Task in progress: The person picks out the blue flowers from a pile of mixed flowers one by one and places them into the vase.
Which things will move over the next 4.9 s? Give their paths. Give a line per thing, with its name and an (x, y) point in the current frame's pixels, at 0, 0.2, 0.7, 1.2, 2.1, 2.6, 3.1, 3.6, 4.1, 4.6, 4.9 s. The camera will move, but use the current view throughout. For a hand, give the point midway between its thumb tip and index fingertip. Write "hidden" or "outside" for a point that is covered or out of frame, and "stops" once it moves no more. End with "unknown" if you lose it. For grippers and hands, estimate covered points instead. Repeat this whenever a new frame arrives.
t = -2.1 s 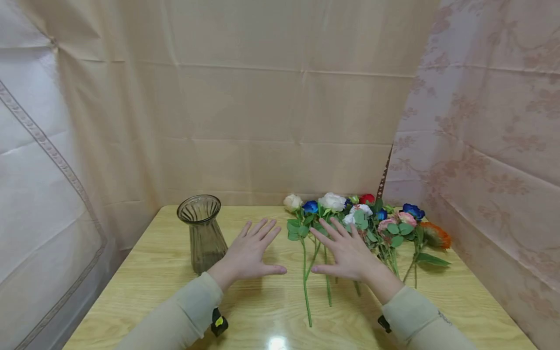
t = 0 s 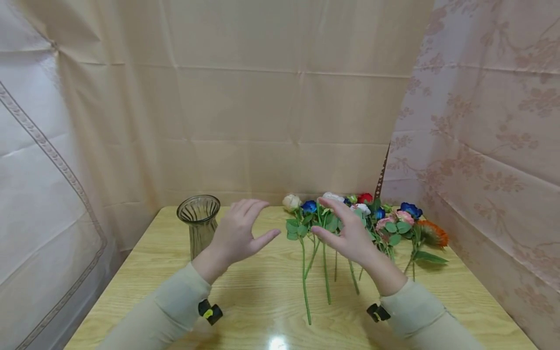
left hand: (275, 217) (269, 212) (245, 201) (221, 195) (195, 200) (191, 207) (196, 217) (201, 228) (202, 232) (203, 232) (208, 232)
right hand: (316, 213) (318, 209) (317, 200) (304, 195) (284, 193) (271, 199) (260, 208) (249, 217) (247, 221) (249, 221) (253, 221)

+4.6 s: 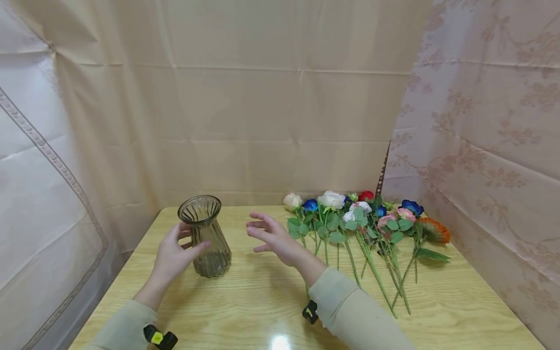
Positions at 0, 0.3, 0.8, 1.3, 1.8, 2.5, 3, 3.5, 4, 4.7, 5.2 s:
smoky ribbed glass vase: (207, 236) (213, 236) (233, 236) (251, 238) (260, 238) (258, 239) (257, 239) (257, 239) (257, 238) stops
left hand: (204, 232) (210, 232) (226, 233) (242, 232) (249, 231) stops
right hand: (250, 221) (255, 221) (272, 219) (297, 217) (305, 215) (321, 198) (328, 191) (331, 193) (326, 210) (319, 225) (316, 240)

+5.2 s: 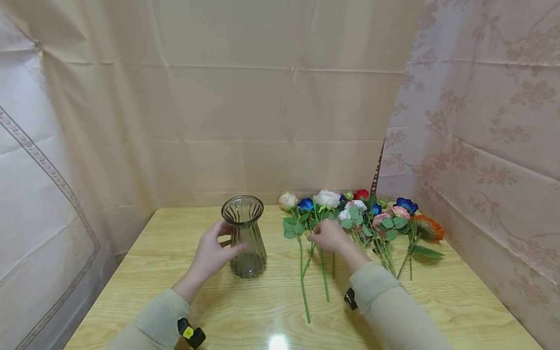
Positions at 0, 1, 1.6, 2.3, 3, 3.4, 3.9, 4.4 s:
blue rose with stem: (305, 205) (305, 205) (304, 206) (304, 207) (298, 202) (301, 199) (311, 188) (320, 172)
right hand: (312, 239) (311, 249) (312, 247) (312, 247) (313, 242) (314, 238) (318, 229) (321, 218)

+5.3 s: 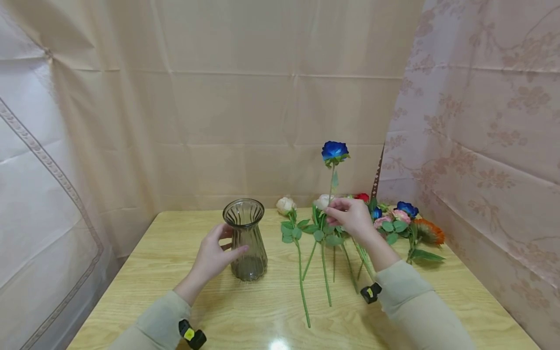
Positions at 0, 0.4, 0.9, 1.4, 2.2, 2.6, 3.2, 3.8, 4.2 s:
blue rose with stem: (334, 152) (337, 155) (326, 170) (324, 176) stops
left hand: (245, 236) (245, 236) (244, 235) (245, 236) (239, 236) (233, 238) (231, 248) (252, 255) (266, 252)
right hand: (327, 210) (327, 214) (321, 230) (319, 238) (318, 238) (316, 238) (317, 238) stops

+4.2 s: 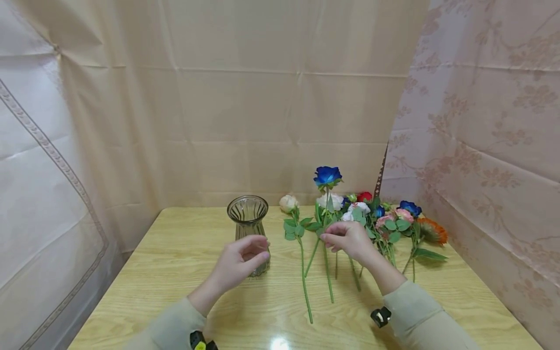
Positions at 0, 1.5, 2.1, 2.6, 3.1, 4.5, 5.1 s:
blue rose with stem: (327, 176) (321, 179) (315, 181) (311, 183) (309, 183) (309, 178) (302, 169)
left hand: (270, 248) (304, 224) (312, 220) (314, 222) (314, 223) (313, 220) (309, 213)
right hand: (323, 237) (320, 240) (317, 242) (313, 245) (311, 246) (322, 228) (324, 219)

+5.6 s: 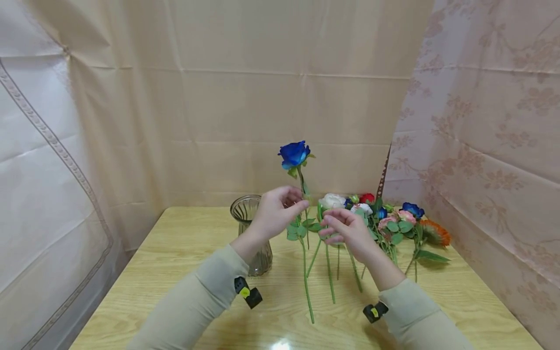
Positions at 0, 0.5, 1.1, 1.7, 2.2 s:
blue rose with stem: (294, 155) (284, 142) (263, 126) (238, 110) (228, 114)
left hand: (308, 201) (299, 189) (284, 171) (262, 157) (249, 158)
right hand: (325, 216) (320, 206) (315, 194) (305, 186) (294, 184)

